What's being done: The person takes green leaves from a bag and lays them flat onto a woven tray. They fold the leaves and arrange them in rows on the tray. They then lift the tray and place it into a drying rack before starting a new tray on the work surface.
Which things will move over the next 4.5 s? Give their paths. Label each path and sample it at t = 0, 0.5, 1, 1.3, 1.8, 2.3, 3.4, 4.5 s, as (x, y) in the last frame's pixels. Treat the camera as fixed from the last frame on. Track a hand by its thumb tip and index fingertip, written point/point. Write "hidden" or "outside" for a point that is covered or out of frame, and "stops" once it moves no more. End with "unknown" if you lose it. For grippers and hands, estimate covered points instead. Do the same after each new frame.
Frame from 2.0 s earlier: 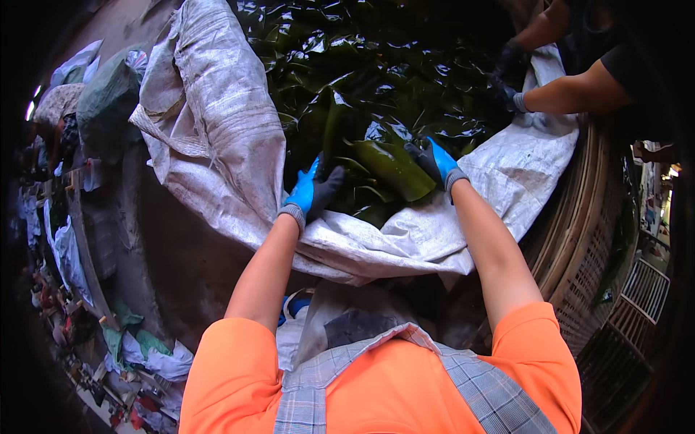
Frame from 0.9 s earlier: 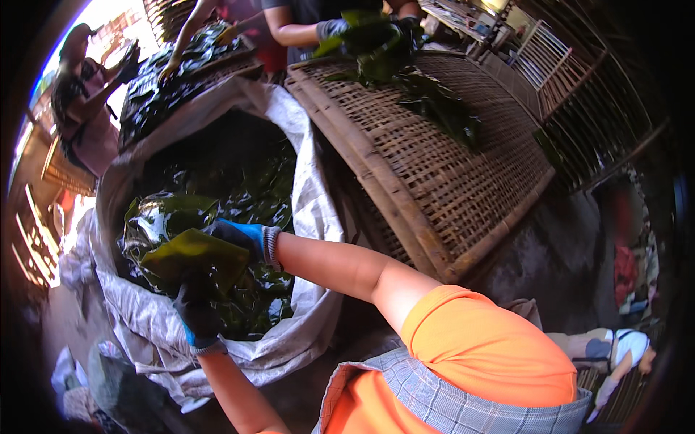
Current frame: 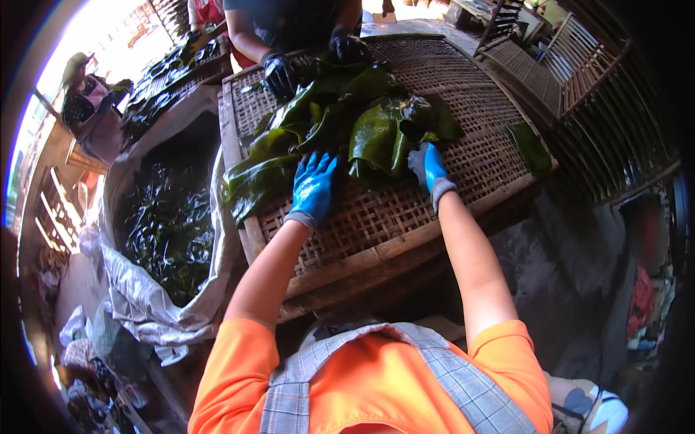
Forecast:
broad green leaf: (377, 136) (375, 139) (459, 94) (490, 125) (495, 151) (504, 148) (487, 159) (509, 157)
left hand: (334, 176)/(339, 155) (329, 174)/(337, 157) (349, 154)/(345, 141) (491, 141)/(488, 123) (500, 149)/(488, 136) (492, 152)/(482, 138) (465, 157)/(457, 148) (429, 157)/(417, 142)
right hand: (411, 144)/(411, 152) (395, 127)/(381, 130) (495, 92)/(492, 86) (500, 132)/(508, 113) (521, 128)/(517, 124) (521, 142)/(513, 131) (505, 148)/(504, 141) (444, 100)/(435, 84)

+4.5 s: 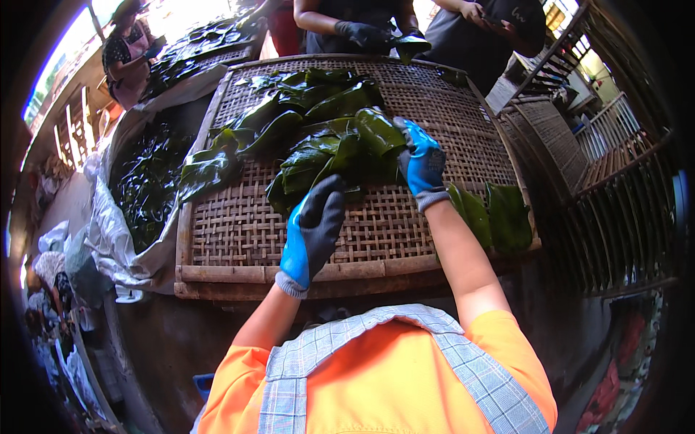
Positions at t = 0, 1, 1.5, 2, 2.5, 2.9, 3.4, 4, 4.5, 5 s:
broad green leaf: (378, 132) (452, 184) (495, 174) (507, 169) stops
broad green leaf: hidden hidden hidden (406, 153) (394, 158) (444, 140) (488, 128) (465, 164) stops
broad green leaf: hidden hidden hidden hidden hidden hidden hidden hidden (350, 135) (375, 120)
left hand: (337, 199)/(336, 180) (427, 195)/(434, 192) (496, 167)/(480, 167) (409, 172)/(395, 158) (365, 131)/(369, 133) (427, 158)/(434, 146) (473, 148)/(465, 132) (441, 163)/(429, 149) (323, 207)/(318, 194) (328, 159)/(298, 141)
right hand: (406, 141)/(398, 120) (475, 185)/(465, 176) (511, 160)/(507, 168) (387, 132)/(387, 114) (421, 122)/(420, 116) (457, 155)/(444, 141) (505, 130)/(491, 125) (477, 144)/(485, 143) (363, 123)/(369, 127) (424, 102)/(397, 87)

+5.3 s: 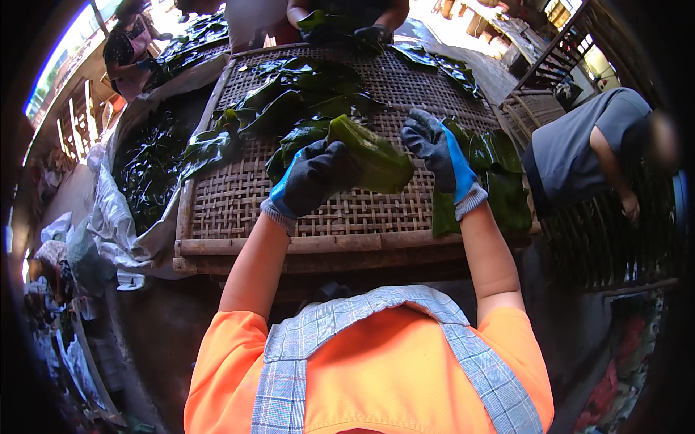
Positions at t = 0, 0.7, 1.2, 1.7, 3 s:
broad green leaf: (371, 157) (388, 196) (376, 210) stops
broad green leaf: hidden hidden (318, 148) (333, 145) (389, 135)
crumpled dark green leaf: (210, 151) (210, 151) (210, 151) (205, 155) (235, 136)
left hand: (342, 149)/(352, 150) (353, 179)/(352, 170) (305, 197)/(299, 184) (232, 162)/(222, 139) (311, 171)/(321, 160)
right hand: (409, 134)/(410, 113) (406, 180)/(417, 170) (338, 148)/(318, 118) (342, 163)/(342, 140) (403, 143)/(390, 125)

